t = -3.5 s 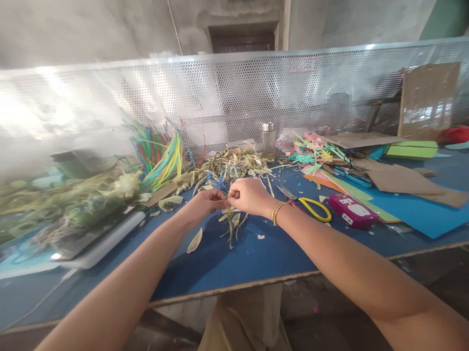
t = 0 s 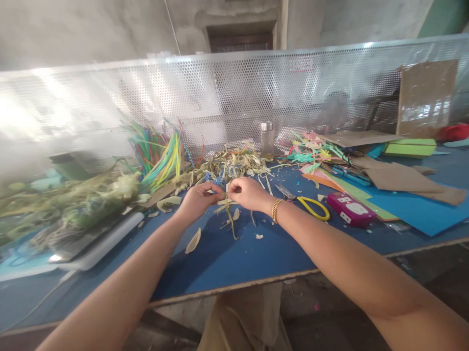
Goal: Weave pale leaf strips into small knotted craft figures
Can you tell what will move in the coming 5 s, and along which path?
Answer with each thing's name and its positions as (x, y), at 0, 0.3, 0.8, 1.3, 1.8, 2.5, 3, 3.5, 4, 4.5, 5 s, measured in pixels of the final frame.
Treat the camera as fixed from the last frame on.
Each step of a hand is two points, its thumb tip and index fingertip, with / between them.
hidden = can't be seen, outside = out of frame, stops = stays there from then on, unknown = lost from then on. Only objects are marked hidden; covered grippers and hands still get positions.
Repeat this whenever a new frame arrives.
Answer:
left hand: (227, 196)/(223, 197) (228, 201)/(223, 200) (228, 210)/(224, 209) (225, 192)/(221, 193) (227, 193)/(225, 197) (226, 190)/(223, 192) (230, 198)/(221, 196) (228, 194)/(225, 200) (229, 198)/(221, 189) (227, 196)/(227, 196) (226, 194)/(224, 194)
right hand: (231, 196)/(231, 198) (239, 198)/(237, 199) (245, 196)/(244, 196) (246, 195)/(244, 195) (229, 193)/(229, 195) (224, 197)/(224, 196) (231, 192)/(232, 197) stops

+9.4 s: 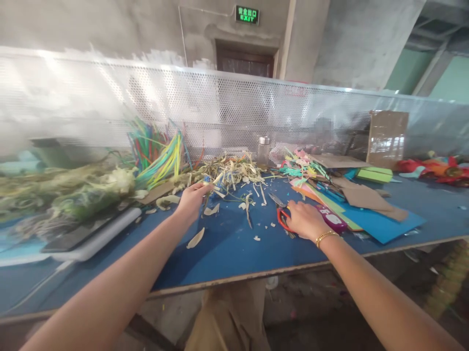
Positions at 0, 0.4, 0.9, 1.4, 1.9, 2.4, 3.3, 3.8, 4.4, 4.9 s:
woven pale leaf figure: (215, 189) (210, 189) (205, 184) (206, 181) (208, 187) (207, 187) (206, 184) (206, 184) (216, 191) (219, 189)
red and yellow handled scissors: (284, 210) (289, 199) (238, 207) (235, 205) (235, 201) (241, 203) (232, 209) (243, 200) (224, 181) (235, 172)
left hand: (215, 188)/(211, 192) (215, 187)/(210, 191) (210, 182)/(205, 187) (209, 181)/(204, 187) (213, 185)/(207, 190) (213, 183)/(207, 189) (211, 183)/(213, 186) (212, 182)/(209, 187) (221, 190)/(221, 192) (221, 191)/(220, 194)
right hand: (289, 217)/(292, 211) (285, 206)/(283, 196) (233, 217)/(237, 205) (230, 213)/(234, 202) (234, 210)/(237, 194) (233, 205)/(234, 202) (235, 201)/(222, 215) (241, 196)/(234, 200) (225, 191)/(223, 176) (231, 180)/(234, 167)

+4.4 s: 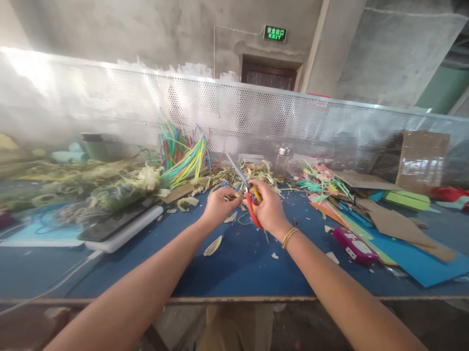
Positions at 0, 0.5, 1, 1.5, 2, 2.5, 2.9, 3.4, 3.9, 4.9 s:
woven pale leaf figure: (237, 199) (240, 197) (230, 194) (233, 197) (234, 196) (234, 196) (235, 195) (248, 201) (228, 193) (232, 194)
red and yellow handled scissors: (248, 191) (260, 183) (267, 201) (263, 208) (263, 207) (263, 207) (268, 197) (268, 196) (258, 208) (257, 210)
left hand: (243, 199)/(241, 201) (242, 200)/(240, 202) (234, 190)/(230, 193) (240, 195)/(235, 199) (241, 196)/(235, 200) (240, 197)/(231, 201) (242, 193)/(237, 195) (250, 206)/(244, 208) (234, 189)/(226, 192) (238, 192)/(233, 192)
right hand: (247, 201)/(247, 185) (254, 190)/(258, 177) (263, 201)/(260, 206) (253, 210)/(254, 214) (254, 209)/(254, 214) (253, 210)/(260, 218) (256, 199)/(259, 196) (257, 201)/(260, 191) (247, 207)/(252, 212) (245, 207)/(250, 212)

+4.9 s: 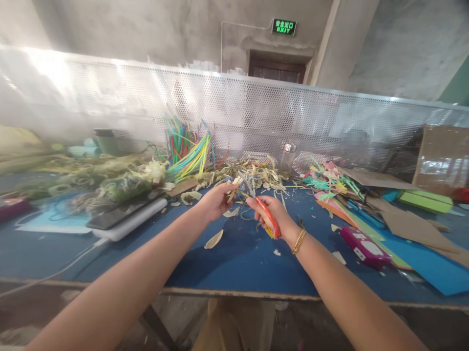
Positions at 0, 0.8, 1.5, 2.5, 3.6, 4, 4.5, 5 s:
woven pale leaf figure: (234, 188) (245, 194) (249, 194) (236, 186) (230, 184) (230, 184) (225, 188) (246, 200)
red and yellow handled scissors: (259, 205) (267, 196) (266, 198) (277, 189) (260, 206) (260, 205) (268, 194) (284, 190)
left hand: (240, 187)/(235, 186) (244, 188)/(248, 192) (248, 200)/(249, 197) (241, 187)/(238, 189) (231, 180)/(229, 180) (232, 181)/(230, 181) (233, 185)/(229, 188) (246, 205)/(251, 205)
right hand: (247, 201)/(252, 207) (253, 199)/(260, 191) (251, 202)/(259, 193) (263, 189)/(270, 185) (247, 203)/(252, 213) (247, 206)/(254, 214) (257, 192)/(259, 201) (269, 184)/(271, 189)

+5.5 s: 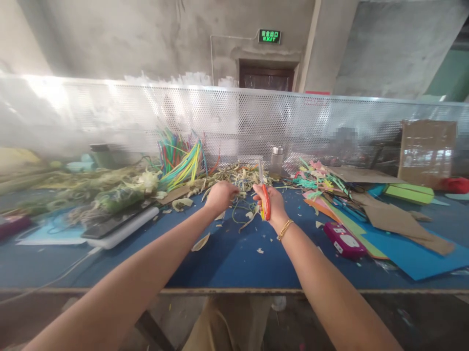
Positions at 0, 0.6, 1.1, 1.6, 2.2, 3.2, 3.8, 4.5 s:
woven pale leaf figure: (237, 195) (248, 195) (236, 191) (213, 181) (216, 185) (228, 193) (228, 192) (228, 199)
red and yellow handled scissors: (264, 190) (262, 191) (259, 195) (290, 209) (286, 214) stops
left hand: (236, 196)/(239, 196) (247, 211)/(245, 196) (238, 197)/(234, 194) (214, 184)/(211, 185) (221, 188)/(214, 188) (227, 202)/(226, 199) stops
right hand: (252, 187)/(256, 189) (249, 192)/(255, 186) (249, 198)/(258, 189) (288, 210)/(291, 206) (233, 199)/(234, 201) (231, 197)/(231, 195) (230, 197)/(231, 196) (229, 200)/(231, 202)

